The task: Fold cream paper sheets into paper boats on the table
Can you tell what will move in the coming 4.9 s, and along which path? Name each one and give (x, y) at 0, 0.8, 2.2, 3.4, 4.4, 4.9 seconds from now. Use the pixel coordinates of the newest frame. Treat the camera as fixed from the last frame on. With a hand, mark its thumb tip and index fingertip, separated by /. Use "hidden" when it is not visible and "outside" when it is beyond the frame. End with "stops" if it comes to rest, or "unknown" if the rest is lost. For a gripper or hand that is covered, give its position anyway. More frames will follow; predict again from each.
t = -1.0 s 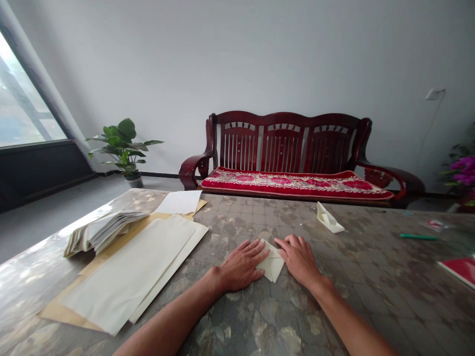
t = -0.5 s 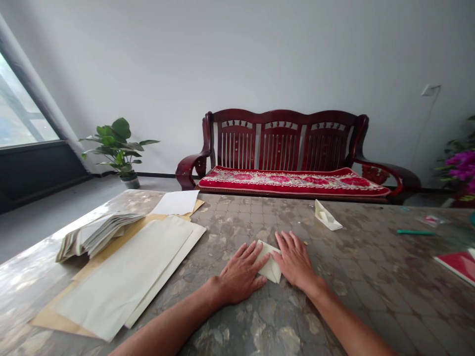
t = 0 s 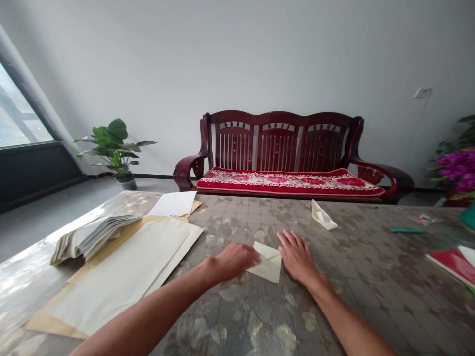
cream paper being folded into a boat: (266, 262) (263, 254) (264, 254) (262, 251) stops
left hand: (255, 263)/(258, 268) (258, 257)/(257, 250) (257, 261)/(257, 252) (257, 260)/(257, 257) (252, 250)/(250, 258) (250, 250)/(246, 254)
right hand: (282, 247)/(278, 235) (286, 241)/(283, 232) (278, 257)/(275, 260) (274, 258)/(267, 258) (272, 250)/(273, 255) (273, 249)/(271, 246)

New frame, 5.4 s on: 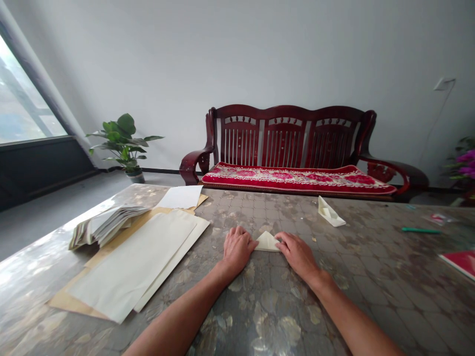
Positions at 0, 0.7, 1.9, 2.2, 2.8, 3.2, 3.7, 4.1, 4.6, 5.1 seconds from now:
left hand: (256, 242)/(251, 247) (255, 242)/(251, 246) (262, 246)/(265, 246) (270, 246)/(269, 235) (268, 245)/(273, 236) (268, 246)/(272, 235) (272, 246)/(271, 234) (266, 244)/(269, 230) (262, 247)/(266, 228) (266, 248)/(270, 242)
right hand: (278, 244)/(275, 241) (276, 243)/(273, 241) (274, 245)/(268, 237) (274, 245)/(268, 238) (273, 245)/(273, 240) (278, 245)/(279, 237) (287, 246)/(284, 234) stops

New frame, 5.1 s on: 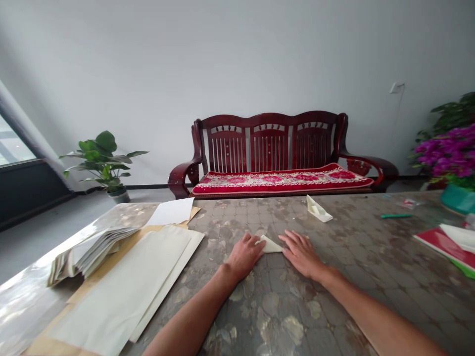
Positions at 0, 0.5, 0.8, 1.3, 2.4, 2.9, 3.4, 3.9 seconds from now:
cream paper being folded into a boat: (269, 245) (262, 234) (264, 233) (260, 243) (262, 249) stops
left hand: (262, 253)/(266, 245) (256, 240)/(258, 242) (260, 242)/(263, 247) (253, 237)/(260, 240) (256, 250)/(262, 245) (251, 254)/(262, 246) (261, 255)/(263, 240) (261, 256)/(261, 236)
right hand: (285, 249)/(279, 238) (278, 242)/(276, 231) (267, 238)/(267, 230) (267, 239)/(262, 232) (270, 250)/(261, 244) (270, 251)/(262, 247) (268, 249)/(260, 243) (267, 249)/(260, 236)

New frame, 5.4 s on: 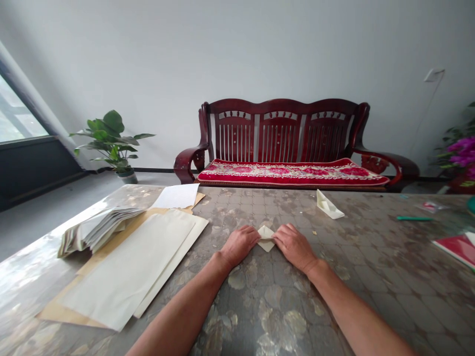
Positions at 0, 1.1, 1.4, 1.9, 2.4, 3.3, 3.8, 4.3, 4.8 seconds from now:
cream paper being folded into a boat: (266, 238) (266, 238) (266, 238) (266, 239) (265, 239) (269, 240) (268, 244) (268, 228) (269, 233)
left hand: (261, 239)/(259, 243) (257, 231)/(254, 236) (257, 230)/(253, 235) (257, 232)/(255, 231) (256, 231)/(264, 224) (261, 242)/(261, 248) (266, 249)/(267, 235) (266, 231)/(263, 230) (261, 237)/(268, 238)
right hand: (273, 238)/(272, 241) (274, 232)/(275, 236) (273, 233)/(273, 231) (274, 234)/(272, 232) (275, 234)/(275, 229) (278, 233)/(277, 226) (280, 229)/(280, 224) (274, 235)/(275, 230) (277, 231)/(274, 237)

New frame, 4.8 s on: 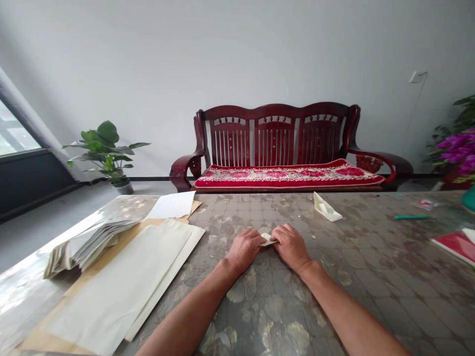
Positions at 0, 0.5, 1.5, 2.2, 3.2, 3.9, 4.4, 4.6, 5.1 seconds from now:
left hand: (259, 244)/(266, 245) (259, 245)/(265, 245) (258, 238)/(255, 245) (257, 239)/(254, 243) (261, 249)/(276, 241) (270, 257)/(272, 237) (263, 265)/(272, 246) (263, 263)/(273, 246) (257, 244)/(261, 243)
right hand: (275, 237)/(273, 243) (273, 245)/(273, 248) (275, 239)/(276, 246) (275, 239)/(277, 245) (275, 237)/(277, 240) (273, 253)/(271, 235) (274, 243)/(271, 231) (275, 239)/(271, 234) (274, 243)/(275, 245)

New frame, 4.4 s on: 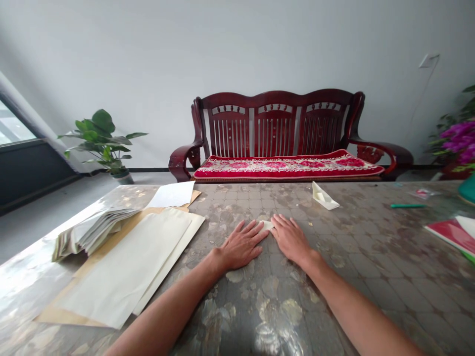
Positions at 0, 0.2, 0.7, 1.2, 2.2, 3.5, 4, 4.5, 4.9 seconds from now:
cream paper being folded into a boat: (267, 226) (267, 226) (263, 229) (264, 232) (265, 234) (262, 222) stops
left hand: (261, 250)/(270, 233) (260, 248)/(270, 233) (255, 231)/(259, 230) (255, 229)/(258, 226) (263, 235)/(260, 232) (240, 218)/(242, 219) (237, 214)/(237, 217) (240, 213)/(238, 218) (245, 228)/(241, 206)
right hand: (272, 230)/(269, 219) (272, 227)/(269, 222) (272, 230)/(273, 232) (275, 224)/(270, 224) (270, 232)/(269, 231) (282, 218)/(280, 220) (284, 215)/(285, 218) (284, 214)/(284, 218) (281, 217)/(281, 221)

